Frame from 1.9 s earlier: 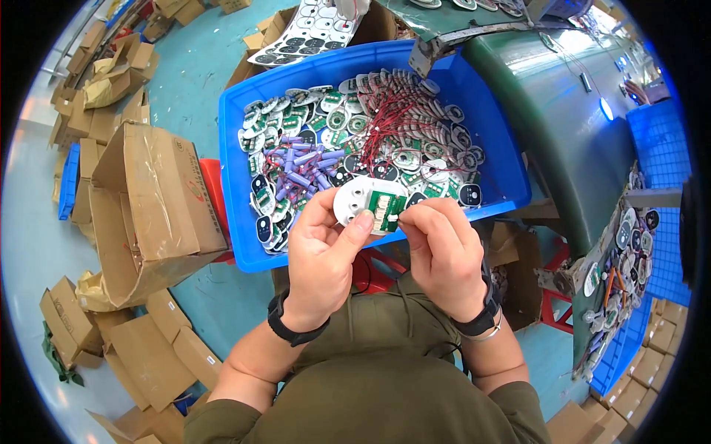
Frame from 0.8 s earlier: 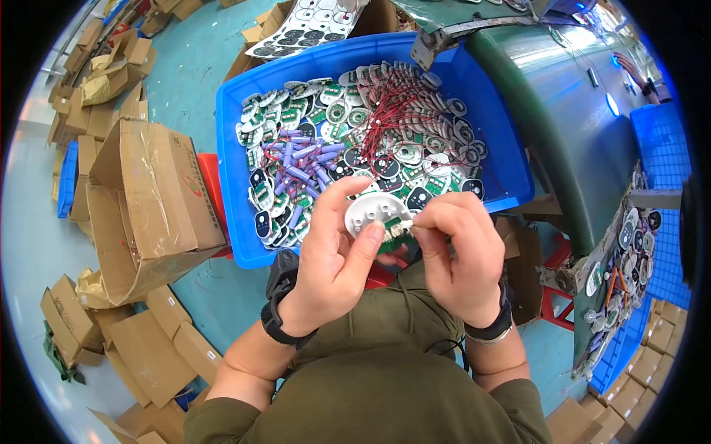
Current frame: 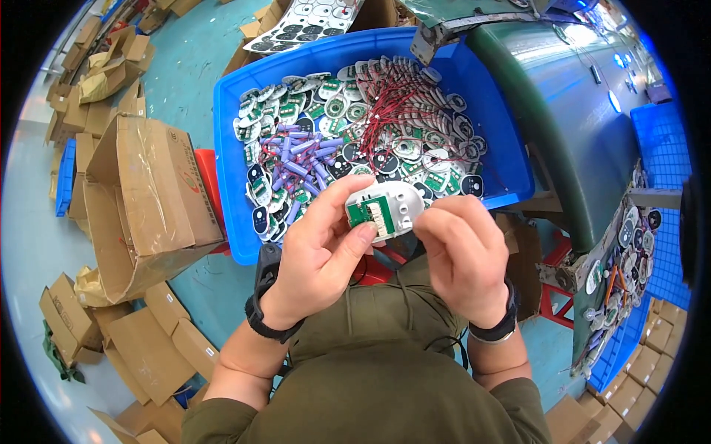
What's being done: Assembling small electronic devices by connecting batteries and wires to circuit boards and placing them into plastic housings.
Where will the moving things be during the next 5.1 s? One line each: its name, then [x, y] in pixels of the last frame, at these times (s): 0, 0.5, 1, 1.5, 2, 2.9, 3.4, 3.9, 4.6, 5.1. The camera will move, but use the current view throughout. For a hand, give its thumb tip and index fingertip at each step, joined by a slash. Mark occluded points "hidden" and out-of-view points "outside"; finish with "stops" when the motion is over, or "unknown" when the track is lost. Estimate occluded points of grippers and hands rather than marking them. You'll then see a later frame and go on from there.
white oval housing with green circuit board: [383, 210] [391, 219] [390, 210] [390, 209] [392, 212] [337, 209] [281, 218] [281, 218] [345, 211] [335, 213]
purple battery with lead: hidden hidden hidden hidden hidden hidden hidden [323, 124] [347, 182] [366, 162]
left hand: [371, 233]/[365, 178] [374, 237]/[378, 194] [373, 229]/[380, 194] [373, 225]/[387, 200] [372, 229]/[380, 200] [330, 221]/[328, 191] [268, 225]/[268, 206] [267, 221]/[270, 203] [334, 217]/[341, 199] [333, 213]/[339, 198]
right hand: [423, 232]/[419, 221] [414, 226]/[414, 219] [409, 220]/[409, 214] [406, 221]/[409, 214] [404, 225]/[407, 217] [359, 219]/[352, 205] [328, 156]/[327, 150] [338, 135]/[337, 129] [375, 191]/[372, 182] [395, 170]/[390, 163]

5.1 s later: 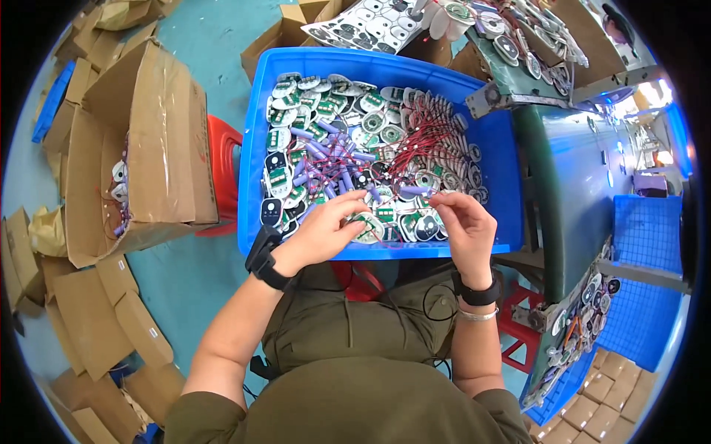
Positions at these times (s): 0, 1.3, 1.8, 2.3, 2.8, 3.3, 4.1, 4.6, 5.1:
white oval housing with green circuit board: [366, 228] [324, 179] [348, 196] [362, 210] [334, 214] stops
purple battery with lead: [416, 190] [380, 198] [423, 193] [434, 195] [436, 197] [436, 195] [474, 175] [430, 180] [480, 198]
purple battery with lead: hidden [349, 178] [403, 180] [409, 184] [407, 185] [394, 178] [411, 98] [421, 123] [445, 180]
left hand: [361, 226]/[368, 213] [310, 164]/[327, 154] [344, 183]/[352, 176] [369, 201]/[364, 197] [348, 171]/[343, 156] [350, 156]/[349, 153] [418, 57]/[419, 53] [460, 68]/[463, 67] [453, 117]/[441, 122]
right hand: [440, 205]/[438, 198] [413, 196]/[413, 196] [447, 174]/[445, 172] [463, 172]/[462, 169] [464, 174]/[461, 172] [465, 174]/[463, 172] [516, 153]/[513, 147] [428, 130]/[431, 123] [485, 133]/[481, 135]

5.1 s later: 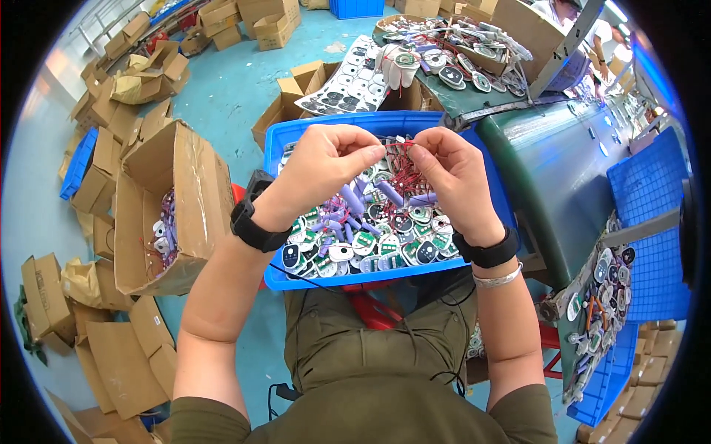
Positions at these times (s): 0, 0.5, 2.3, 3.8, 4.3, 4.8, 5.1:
white oval housing with green circuit board: [341, 252] [341, 252] hidden [387, 210] [396, 243] [414, 241] [416, 254]
purple battery with lead: [422, 200] [427, 240] [462, 244] [435, 268] hidden hidden hidden
purple battery with lead: [390, 193] [341, 203] hidden hidden hidden hidden hidden
left hand: [381, 149]/[379, 155] [360, 156]/[356, 159] [354, 245]/[358, 238] [387, 207]/[383, 195] [394, 243]/[393, 219] [410, 248]/[406, 217] [409, 268]/[404, 228]
right hand: [410, 152]/[410, 155] [430, 172]/[429, 173] [471, 221]/[468, 221] [428, 248]/[432, 244] [406, 262]/[407, 258] [422, 262]/[426, 254] [426, 277]/[428, 268]

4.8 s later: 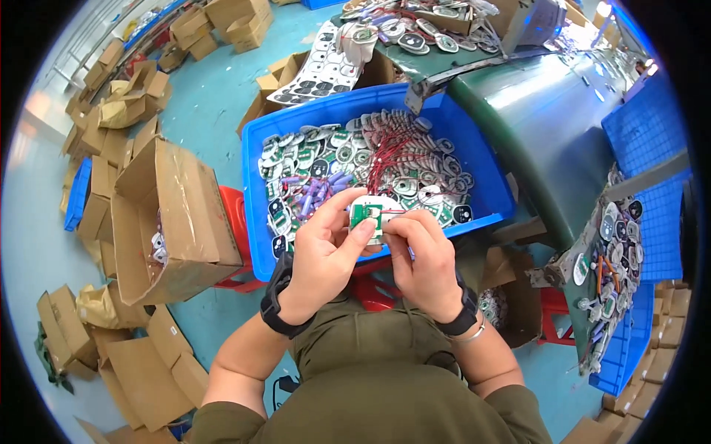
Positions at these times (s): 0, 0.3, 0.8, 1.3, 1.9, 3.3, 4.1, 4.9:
white oval housing with green circuit board: [374, 216] [373, 230] [363, 226] [366, 228] [360, 269] [364, 255] [360, 237] [323, 211]
purple battery with lead: hidden hidden [386, 269] [386, 264] hidden hidden hidden [360, 260]
left hand: [370, 224]/[365, 192] [367, 245]/[357, 203] [356, 240]/[344, 195] [360, 243]/[350, 201] [352, 258]/[355, 249] [359, 275]/[343, 240] [356, 248]/[345, 211] [289, 208]/[295, 175]
right hand: [389, 237]/[389, 229] [393, 253]/[389, 243] [392, 255]/[391, 246] [396, 250]/[392, 239] [383, 265]/[377, 251] [390, 272]/[384, 264] [381, 268]/[374, 253] [399, 267]/[404, 235]

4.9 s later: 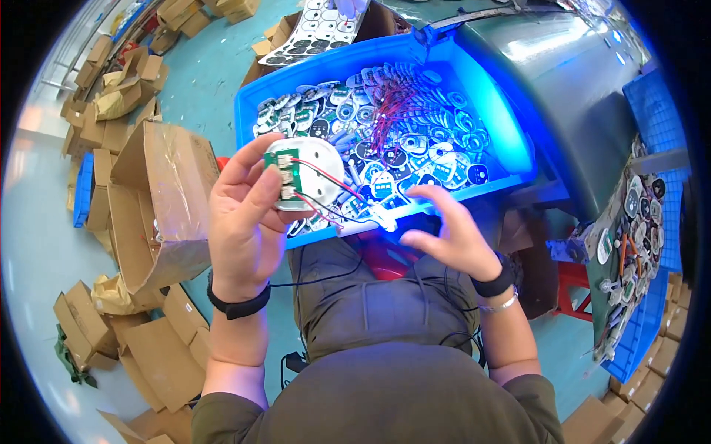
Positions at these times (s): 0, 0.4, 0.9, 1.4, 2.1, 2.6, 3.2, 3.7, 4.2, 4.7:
white oval housing with green circuit board: [303, 174] [259, 157] [247, 101] [238, 116] [232, 127] stops
LED module with red and black lead: [381, 216] [373, 212] [393, 124] [334, 115] [318, 120] stops
purple battery with lead: [355, 229] [335, 204] [295, 138] hidden hidden hidden hidden hidden hidden hidden
purple battery with lead: hidden hidden hidden hidden hidden [288, 140] [366, 183] [414, 218] hidden hidden
left hand: [266, 174]/[275, 135] [225, 162]/[233, 126] [230, 106]/[232, 96] [232, 116]/[227, 114] [277, 156]/[269, 146] [271, 140]/[273, 140] [338, 167]/[341, 161] [357, 189]/[362, 182] [379, 198]/[380, 181] [366, 177]/[373, 167]
right hand: [407, 233]/[411, 196] [360, 237]/[352, 203] [375, 146]/[375, 121] [332, 132]/[334, 105] [348, 128]/[348, 117] [390, 158]/[390, 148] [387, 190]/[387, 174] [410, 205]/[409, 205] [440, 179]/[442, 173] [410, 189]/[411, 179]

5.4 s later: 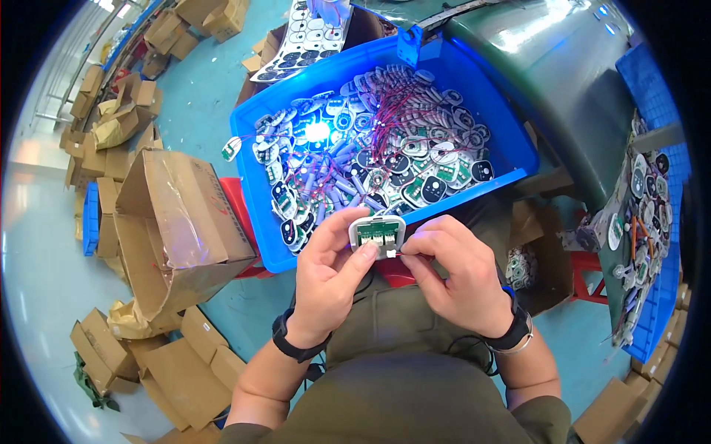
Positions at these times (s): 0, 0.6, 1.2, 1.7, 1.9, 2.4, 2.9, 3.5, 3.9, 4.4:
white oval housing with green circuit board: [377, 234] [387, 231] [384, 237] [381, 229] [380, 223] [305, 193] [327, 176] [376, 202] [396, 249] [377, 266]
LED module with red and black lead: hidden hidden hidden [440, 153] [440, 153] [440, 153] [436, 147] [428, 140] [428, 147] [429, 152]
left hand: [372, 248]/[360, 214] [371, 257]/[367, 215] [375, 266]/[359, 221] [373, 259]/[361, 216] [368, 247]/[365, 213] [295, 209]/[297, 194] [312, 185]/[317, 174] [357, 210]/[366, 190] [380, 259]/[395, 235] [359, 265]/[373, 241]
right hand: [409, 256]/[411, 249] [408, 253]/[411, 248] [410, 254]/[406, 245] [398, 256]/[394, 236] [396, 253]/[391, 233] [450, 188]/[451, 181] [436, 169]/[431, 161] [419, 179]/[420, 171] [400, 230]/[392, 224] [436, 176]/[398, 171]

